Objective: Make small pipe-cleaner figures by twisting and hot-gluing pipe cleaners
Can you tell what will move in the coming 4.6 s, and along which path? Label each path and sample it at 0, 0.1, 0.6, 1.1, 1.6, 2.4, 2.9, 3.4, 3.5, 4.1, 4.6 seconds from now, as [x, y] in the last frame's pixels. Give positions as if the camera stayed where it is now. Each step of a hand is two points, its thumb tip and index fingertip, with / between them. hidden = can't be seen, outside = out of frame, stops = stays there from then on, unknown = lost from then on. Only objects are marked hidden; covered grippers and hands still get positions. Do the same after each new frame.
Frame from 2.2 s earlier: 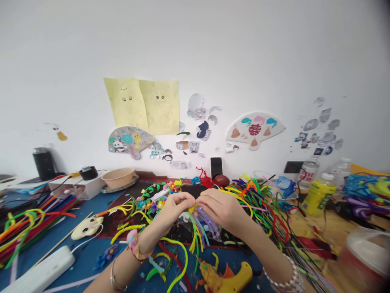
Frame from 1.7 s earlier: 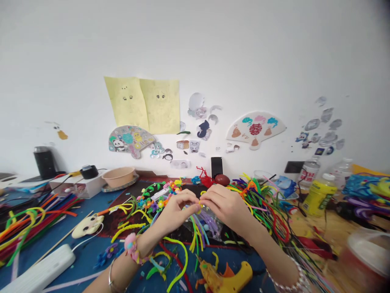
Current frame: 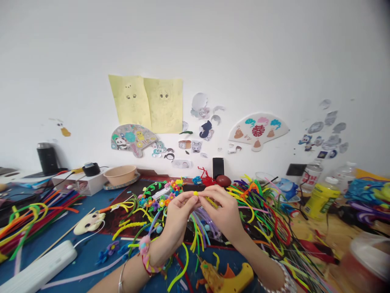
yellow pipe cleaner: [196, 194] [197, 194] [193, 194] [193, 191] [204, 193] [209, 202] [215, 209] stops
yellow hot glue gun: [225, 280] [225, 280] [225, 280] [225, 280] [225, 280] [239, 231] [244, 227] stops
left hand: [199, 197]/[198, 195] [199, 197]/[197, 194] [194, 195]/[191, 194] [192, 190]/[192, 191] [197, 194]/[195, 198] [199, 203]/[199, 204] [208, 211]/[207, 214] [211, 214]/[209, 217] stops
right hand: [203, 196]/[198, 197] [203, 196]/[199, 197] [198, 200]/[194, 197] [196, 198]/[195, 193] [224, 203]/[217, 202] [237, 240]/[226, 247] [246, 232]/[232, 246] [243, 232]/[236, 249] [243, 232]/[235, 248] [253, 229]/[237, 245] [248, 231]/[239, 248]

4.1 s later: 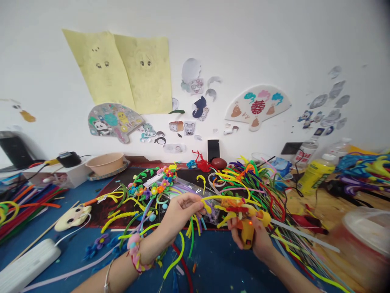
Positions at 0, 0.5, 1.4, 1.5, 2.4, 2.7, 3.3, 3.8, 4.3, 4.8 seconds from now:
yellow pipe cleaner: [212, 198] [212, 198] [213, 200] [213, 199] [213, 199] [213, 199] [211, 191] [206, 192] [201, 192] [206, 193]
yellow hot glue gun: [245, 213] [244, 214] [242, 216] [242, 216] [241, 215] [240, 215] [235, 233] [215, 265] [219, 287] [219, 287]
left hand: [207, 202]/[204, 204] [207, 203]/[204, 204] [208, 204]/[205, 206] [208, 205]/[205, 206] [208, 205]/[205, 207] [208, 203]/[205, 204] [200, 196]/[197, 198] [201, 196]/[197, 200] [199, 194]/[195, 198] [204, 202]/[200, 205]
right hand: [252, 214]/[234, 230] [246, 215]/[236, 232] [243, 216]/[236, 233] [244, 216]/[236, 234] [244, 215]/[237, 235] [243, 216]/[236, 236] [239, 238]/[231, 247] [244, 262]/[219, 247] [217, 189]/[209, 194] [214, 191]/[208, 193]

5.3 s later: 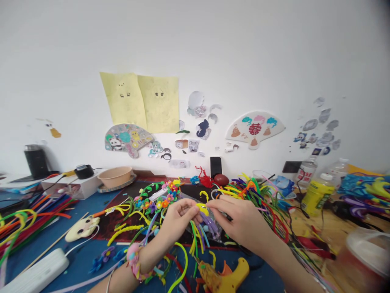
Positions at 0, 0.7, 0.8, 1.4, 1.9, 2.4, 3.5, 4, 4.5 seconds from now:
yellow pipe cleaner: [203, 208] [198, 205] [197, 205] [196, 205] [193, 204] [198, 207] [207, 236] [206, 248] [202, 228]
left hand: [202, 205]/[200, 212] [197, 203]/[195, 207] [197, 203]/[195, 206] [195, 204]/[194, 207] [193, 204]/[191, 207] [194, 208]/[192, 210] [189, 237]/[210, 232] [179, 250]/[200, 242] [183, 230]/[191, 230]
right hand: [214, 208]/[207, 210] [205, 211]/[202, 213] [204, 209]/[202, 213] [197, 210]/[198, 210] [196, 208]/[195, 215] [198, 207]/[198, 210] [217, 235]/[208, 237] [222, 246]/[211, 251] [201, 228]/[201, 232]

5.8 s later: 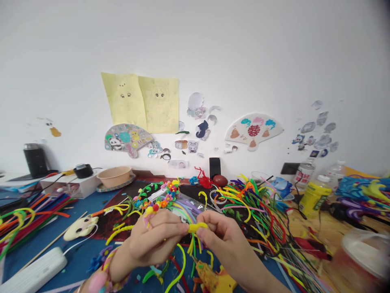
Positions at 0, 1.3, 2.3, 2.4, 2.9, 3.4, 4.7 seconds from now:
yellow pipe cleaner: [200, 227] [202, 229] [201, 216] [201, 218] [200, 234] [201, 251] [203, 229]
left hand: [181, 227]/[191, 229] [185, 224]/[191, 230] [187, 216]/[191, 216] [189, 217]/[194, 218] [191, 231]/[202, 229] [193, 242]/[208, 237] [193, 227]/[193, 225]
right hand: [194, 227]/[202, 237] [201, 228]/[198, 230] [202, 218]/[200, 220] [202, 219]/[201, 221] [207, 232]/[202, 235] unknown

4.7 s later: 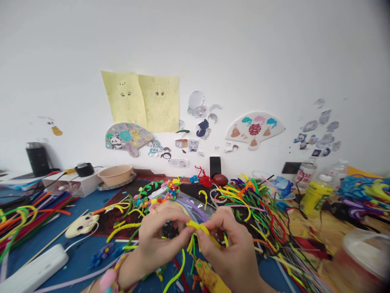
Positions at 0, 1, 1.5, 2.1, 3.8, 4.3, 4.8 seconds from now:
yellow pipe cleaner: [201, 228] [200, 225] [202, 222] [202, 222] hidden [203, 222] [204, 211]
left hand: [191, 226]/[191, 224] [191, 223]/[186, 233] [188, 218]/[186, 223] [185, 223]/[190, 221] [186, 242]/[194, 222] [193, 218]/[193, 234] [193, 205]/[200, 214]

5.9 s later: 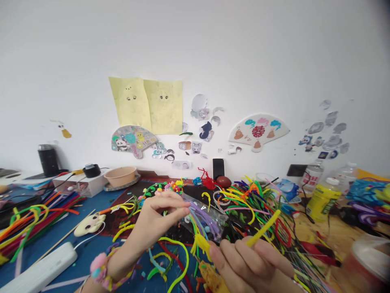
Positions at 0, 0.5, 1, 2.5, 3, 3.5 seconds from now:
left hand: [188, 208]/[188, 212] [190, 219]/[186, 226] [189, 219]/[183, 232] [196, 215]/[194, 229] [197, 221]/[185, 241] [196, 209]/[205, 215]

